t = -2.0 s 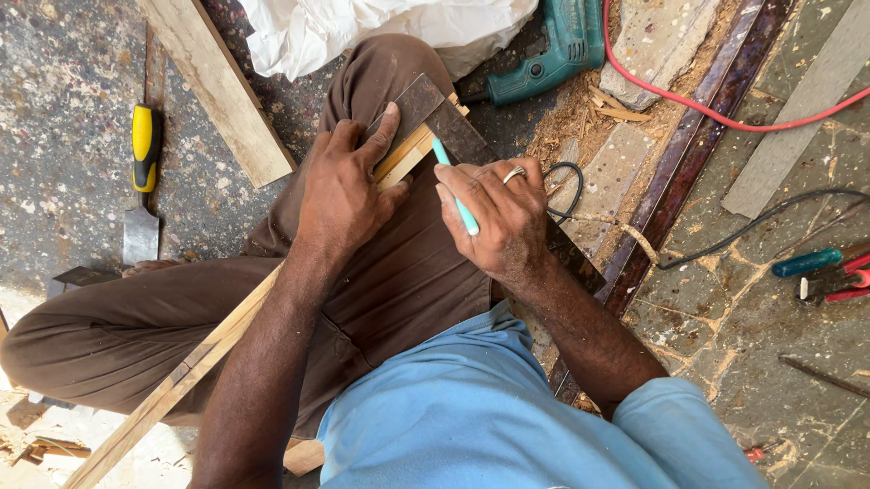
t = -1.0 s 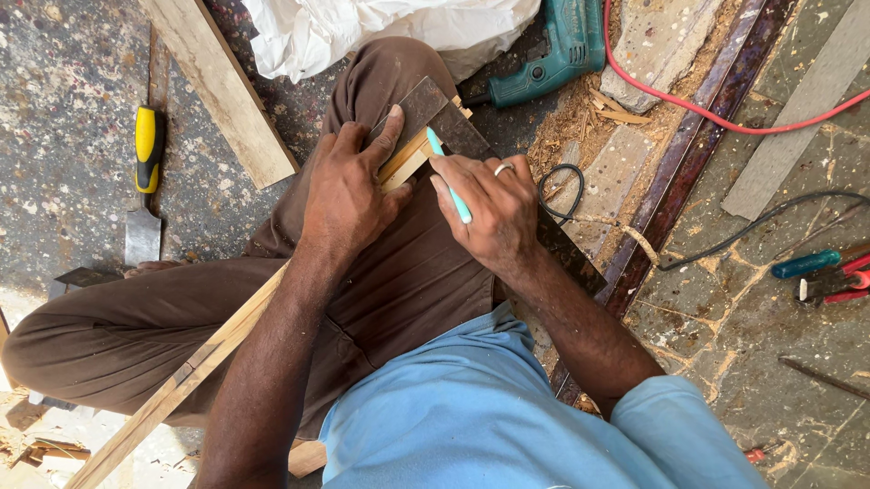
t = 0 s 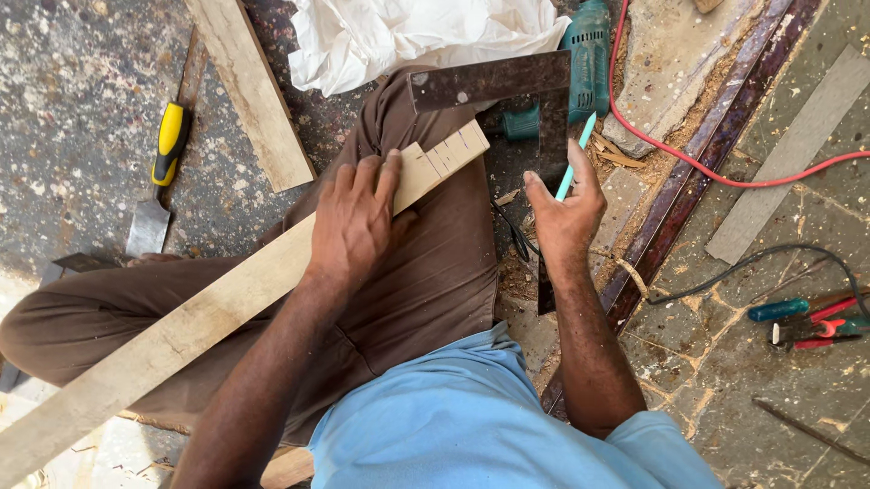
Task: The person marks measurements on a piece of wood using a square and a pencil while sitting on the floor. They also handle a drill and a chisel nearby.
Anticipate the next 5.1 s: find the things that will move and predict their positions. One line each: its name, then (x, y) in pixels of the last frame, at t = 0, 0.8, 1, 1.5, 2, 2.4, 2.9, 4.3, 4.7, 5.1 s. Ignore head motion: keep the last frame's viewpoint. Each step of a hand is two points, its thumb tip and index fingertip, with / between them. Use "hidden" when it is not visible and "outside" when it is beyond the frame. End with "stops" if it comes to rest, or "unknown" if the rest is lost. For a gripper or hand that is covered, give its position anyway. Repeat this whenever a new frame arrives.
long wooden strip with notched, marked end: (190, 330) (183, 311) (179, 306) (188, 275) (201, 250) (218, 211) (219, 184) (246, 176) (246, 178) (246, 166)
dark metal try square: (552, 115) (493, 143) (490, 140) (477, 148) (459, 153) (439, 158) (432, 146) (439, 161) (438, 161) (442, 149)
turquoise pencil: (576, 156) (529, 175) (525, 172) (519, 177) (498, 173) (476, 175) (468, 154) (475, 167) (473, 166) (484, 141)
left hand: (410, 223)/(387, 155) (404, 206)/(383, 191) (401, 199)/(379, 196) (397, 188)/(413, 132) (397, 190)/(380, 117) (385, 179)/(366, 125) (379, 179)/(365, 126) (382, 193)/(364, 150) (383, 196)/(362, 151) (384, 187)/(365, 138)
right hand: (527, 177)/(568, 140) (490, 203)/(515, 162) (488, 203)/(514, 162) (482, 208)/(505, 167) (467, 208)/(487, 165) (443, 207)/(461, 163) (431, 184)/(446, 141) (437, 192)/(451, 158) (436, 191)/(449, 155) (448, 170)/(465, 136)

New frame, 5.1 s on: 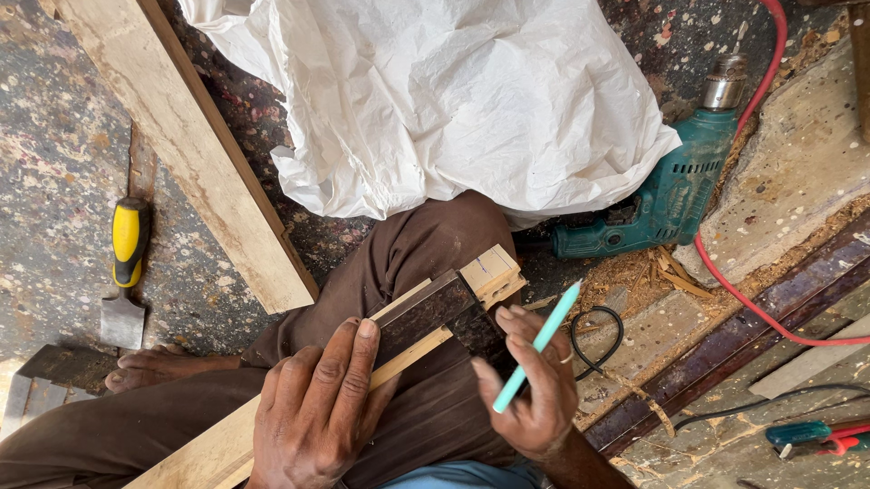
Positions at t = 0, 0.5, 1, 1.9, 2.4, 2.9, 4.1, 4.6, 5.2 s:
long wooden strip with notched, marked end: (201, 462) (196, 470) (193, 476) (194, 482) (193, 479) (200, 475) (220, 451) stops
dark metal try square: (476, 330) (480, 335) (477, 332) (477, 332) (480, 332) (480, 331) (490, 318) (488, 316) (498, 316)
turquoise pencil: (538, 345) (536, 352) (532, 346) (537, 352) (547, 365) (566, 373) (523, 329) (520, 329) (573, 342)
left hand: (393, 379)/(368, 324) (389, 376)/(366, 319) (390, 374)/(365, 319) (386, 376)/(365, 319) (390, 375)/(367, 319) (390, 375)/(367, 321) (403, 370)/(383, 309) stops
right hand: (482, 368)/(513, 341) (531, 358)/(527, 335) (531, 356)/(530, 338) (534, 361)/(529, 342) (542, 364)/(536, 350) (556, 367)/(547, 354) (477, 350)/(503, 324) (480, 350)/(503, 325) (551, 354)/(556, 327)

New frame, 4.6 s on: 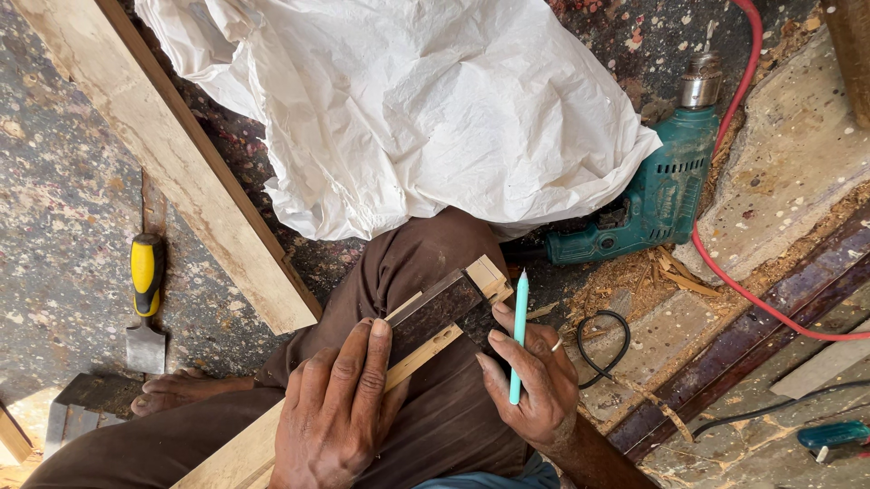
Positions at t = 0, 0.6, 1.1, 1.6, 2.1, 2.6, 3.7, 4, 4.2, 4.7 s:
long wooden strip with notched, marked end: (234, 465) (229, 467) (226, 468) (224, 473) (223, 470) (225, 482) (208, 475) (207, 473) (210, 468) (226, 451)
dark metal try square: (481, 326) (490, 325) (492, 327) (492, 329) (493, 327) (494, 331) outside outside outside outside
turquoise pencil: (518, 337) (568, 353) (575, 373) (577, 362) (561, 350) (554, 355) outside outside outside outside
left hand: (400, 382)/(378, 323) (402, 380)/(378, 320) (400, 376)/(376, 314) (401, 374)/(378, 313) (404, 373)/(379, 314) (404, 372)/(380, 315) (419, 360)/(389, 298) (418, 359)/(387, 300) (415, 353)/(388, 300) (420, 382)/(374, 339)
right hand: (480, 359)/(498, 333) (545, 362)/(548, 335) (566, 361)/(555, 341) (567, 353)/(558, 334) (565, 345)/(553, 326) (559, 338)/(546, 318) (733, 19)/outside (734, 16)/outside (729, 37)/outside (511, 280)/(518, 230)

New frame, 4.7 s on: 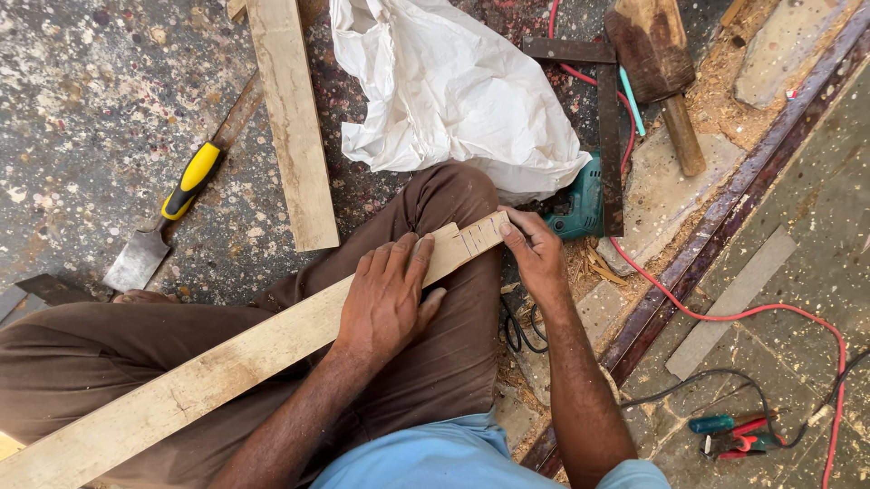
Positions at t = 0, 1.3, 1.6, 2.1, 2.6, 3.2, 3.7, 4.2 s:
long wooden strip with notched, marked end: (211, 380) (49, 460) outside outside (67, 365) (68, 380) (6, 371) outside
crumpled white bag: (455, 95) (455, 95) (455, 95) (455, 95) (455, 95) (412, 48) (380, 123) (380, 123)
left hand: (438, 293)/(423, 234) (235, 401)/(150, 376) (80, 391)/outside (57, 254)/(28, 264) (180, 244)/(172, 248) (183, 220)/(177, 220) (164, 206)/(161, 204) (151, 244)/(154, 240)
right hand: (502, 225)/(502, 206) (422, 244)/(450, 199) (400, 285)/(429, 225) (407, 283)/(402, 243) (322, 195)/(325, 168) (387, 67)/(387, 25) (282, 193)/(319, 136) (312, 165)/(355, 111)

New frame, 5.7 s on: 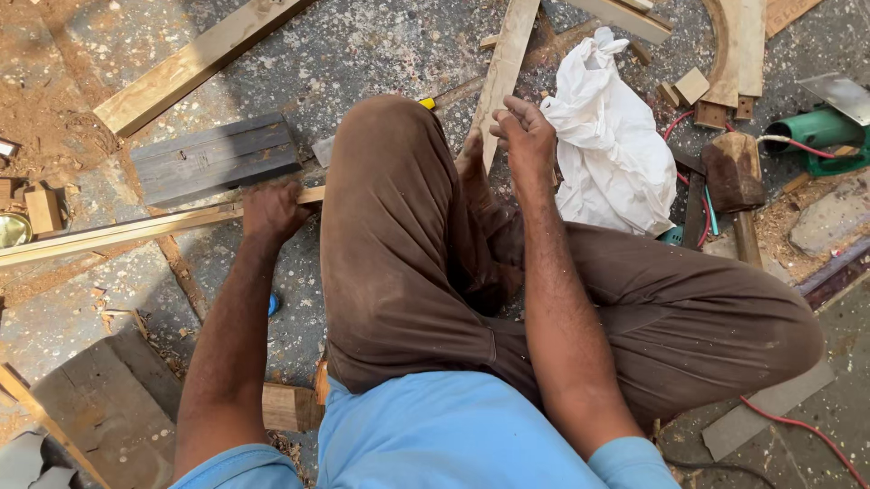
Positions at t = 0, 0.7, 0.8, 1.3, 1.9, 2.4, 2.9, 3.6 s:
long wooden strip with notched, marked end: (204, 215) (181, 230) (174, 228) (152, 226) (143, 235) (165, 235) (146, 233) (162, 191)
chisel with yellow and black handle: (426, 103) (426, 103) (426, 103) (426, 103) (389, 123) (413, 87) stops
dark grey rectangular block: (217, 159) (217, 159) (217, 159) (217, 159) (217, 159) (208, 165) (278, 123) (529, 159)
left hand: (308, 212)/(299, 196) (301, 204)/(296, 196) (298, 205)/(294, 201) (286, 214)/(281, 203) (283, 216)/(279, 209) (287, 225)/(282, 213) (278, 212)/(275, 198) (280, 162)/(275, 165)
right hand: (505, 117)/(509, 101) (457, 161)/(462, 145) (445, 152)/(451, 131) (308, 160)/(297, 124) (398, 141)/(389, 126) (286, 185)/(262, 141) (334, 165)/(315, 105) (531, 194)/(566, 161)

